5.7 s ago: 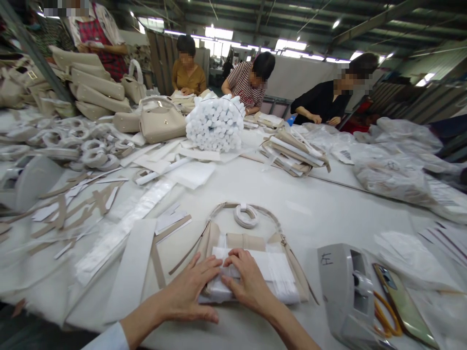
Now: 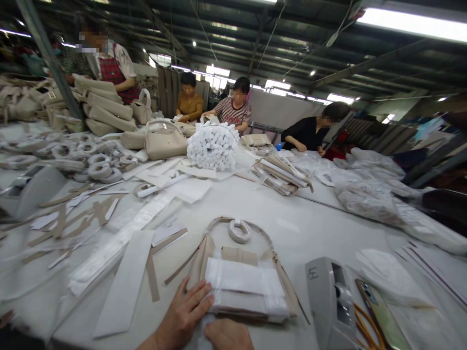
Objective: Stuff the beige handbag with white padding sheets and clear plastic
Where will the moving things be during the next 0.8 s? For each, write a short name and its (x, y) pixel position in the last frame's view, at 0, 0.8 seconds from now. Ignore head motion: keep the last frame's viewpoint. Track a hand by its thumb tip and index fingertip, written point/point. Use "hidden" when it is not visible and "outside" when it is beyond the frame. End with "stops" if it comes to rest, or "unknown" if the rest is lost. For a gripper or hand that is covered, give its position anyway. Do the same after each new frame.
clear plastic strip: (204, 331) (218, 275)
left hand: (195, 305)/(213, 299) (208, 284)/(208, 294)
right hand: (203, 337)/(197, 337) (219, 261)/(218, 265)

